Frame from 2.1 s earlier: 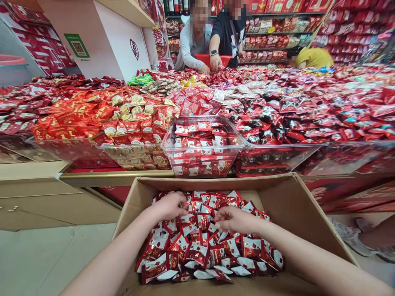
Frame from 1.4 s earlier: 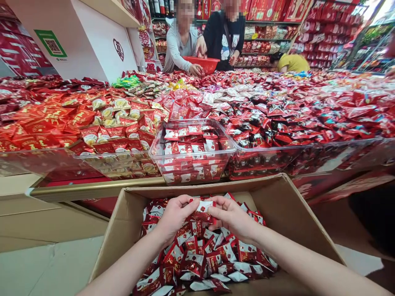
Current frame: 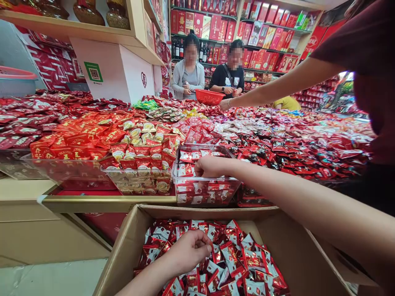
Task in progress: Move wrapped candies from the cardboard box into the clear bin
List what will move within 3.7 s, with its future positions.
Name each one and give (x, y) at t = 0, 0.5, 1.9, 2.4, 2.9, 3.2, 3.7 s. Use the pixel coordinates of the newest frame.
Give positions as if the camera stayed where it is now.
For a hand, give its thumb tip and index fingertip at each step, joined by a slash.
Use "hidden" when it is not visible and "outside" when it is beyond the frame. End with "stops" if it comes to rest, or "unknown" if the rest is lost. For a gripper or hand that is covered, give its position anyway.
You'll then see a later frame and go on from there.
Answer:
red and white wrapped candy: hidden hidden hidden hidden (215, 273) (224, 248) (226, 232)
left hand: (213, 250)/(212, 251) (212, 255)/(212, 254) (188, 287)/(194, 295) outside unknown
right hand: (201, 185)/(202, 181) (203, 192)/(202, 185) (196, 170)/(188, 171) (216, 194)/(204, 194) (228, 292)/(212, 276) (233, 257)/(221, 223) (235, 233)/(229, 218)

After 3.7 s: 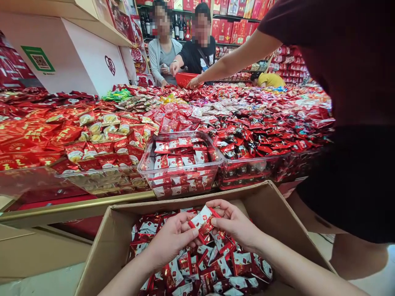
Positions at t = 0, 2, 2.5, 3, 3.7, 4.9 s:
right hand: (212, 221)/(208, 206) (161, 161)/(165, 163) (166, 161)/(168, 163) (186, 242)/(187, 245) (200, 227)/(201, 227) (207, 238)/(197, 242)

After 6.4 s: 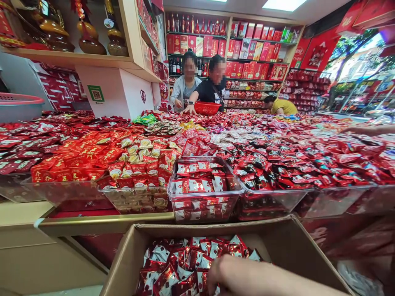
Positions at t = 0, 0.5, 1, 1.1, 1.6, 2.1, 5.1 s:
red and white wrapped candy: hidden hidden (214, 265) (214, 255) (216, 240) (214, 245) hidden

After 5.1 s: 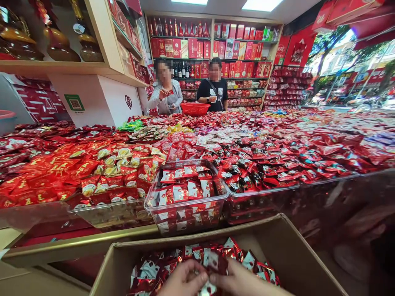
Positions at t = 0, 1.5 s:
right hand: (209, 277)/(205, 275) (217, 252)/(224, 262)

